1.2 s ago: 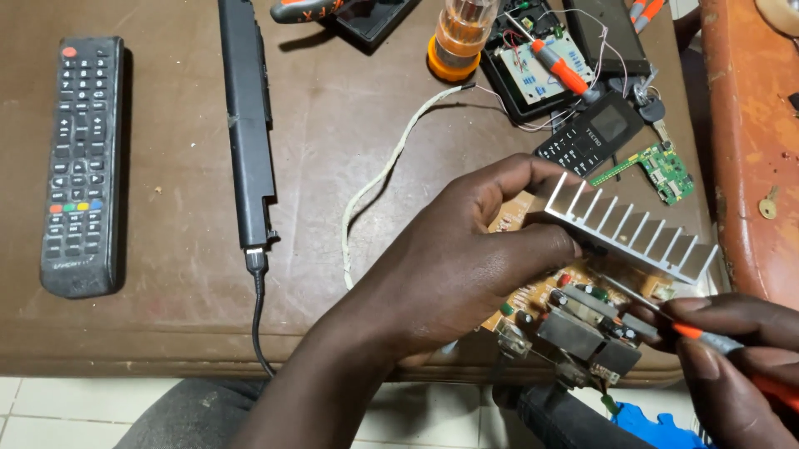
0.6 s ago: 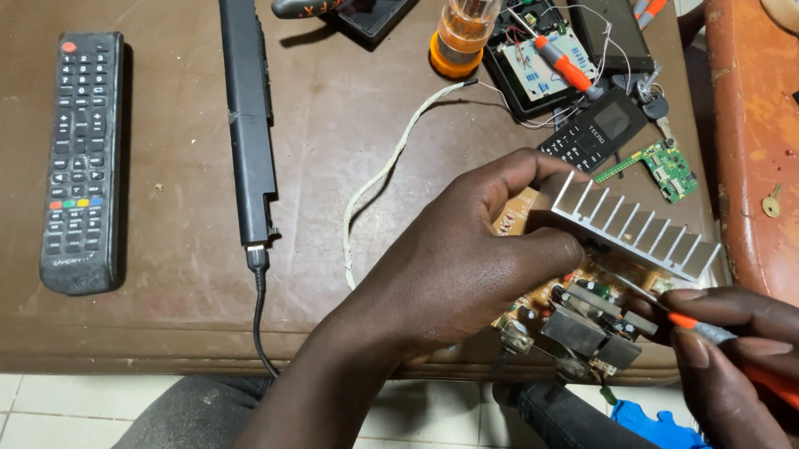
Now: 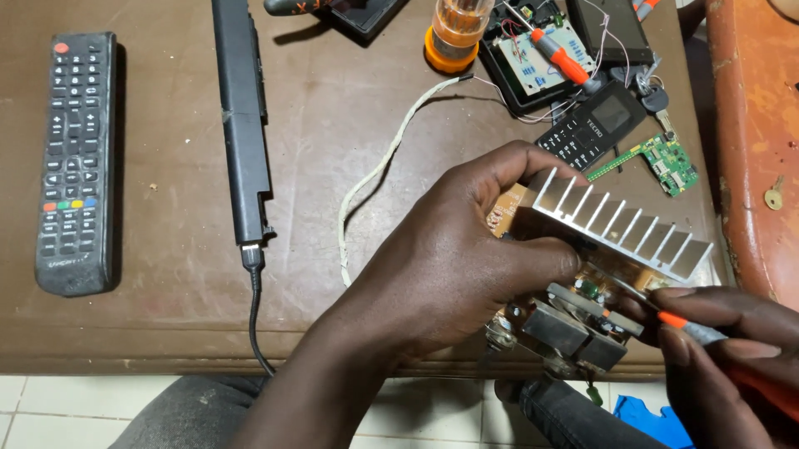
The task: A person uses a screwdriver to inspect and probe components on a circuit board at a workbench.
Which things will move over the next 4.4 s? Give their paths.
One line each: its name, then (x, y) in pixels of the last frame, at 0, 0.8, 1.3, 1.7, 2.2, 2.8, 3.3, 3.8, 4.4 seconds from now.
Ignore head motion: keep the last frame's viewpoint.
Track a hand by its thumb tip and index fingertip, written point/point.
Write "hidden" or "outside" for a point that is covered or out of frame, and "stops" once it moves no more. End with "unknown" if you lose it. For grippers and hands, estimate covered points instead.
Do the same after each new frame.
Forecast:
circuit board with finned aluminium heat sink: (581, 272) (592, 270) (580, 261) (530, 223) (503, 209) (486, 174) (288, 113) (295, 124) (311, 124)
orange and grey precision screwdriver: (697, 332) (722, 320) (696, 306) (707, 294) (601, 278) (551, 273) (536, 270) (535, 279) (535, 279)
left hand: (561, 260)/(582, 209) (574, 246)/(587, 208) (554, 221)/(590, 191) (501, 181)/(526, 149) (481, 136)/(495, 154) (439, 92)/(457, 102) (227, 62)/(226, 34) (236, 66)/(251, 59) (254, 86)/(264, 60)
right hand: (673, 319)/(665, 312) (701, 316)/(702, 384) (674, 306)/(683, 349) (719, 280)/(729, 289) (596, 277)/(621, 279) (542, 276)/(553, 268) (559, 279)/(566, 276) (780, 296)/(783, 276) (559, 291)/(586, 308)

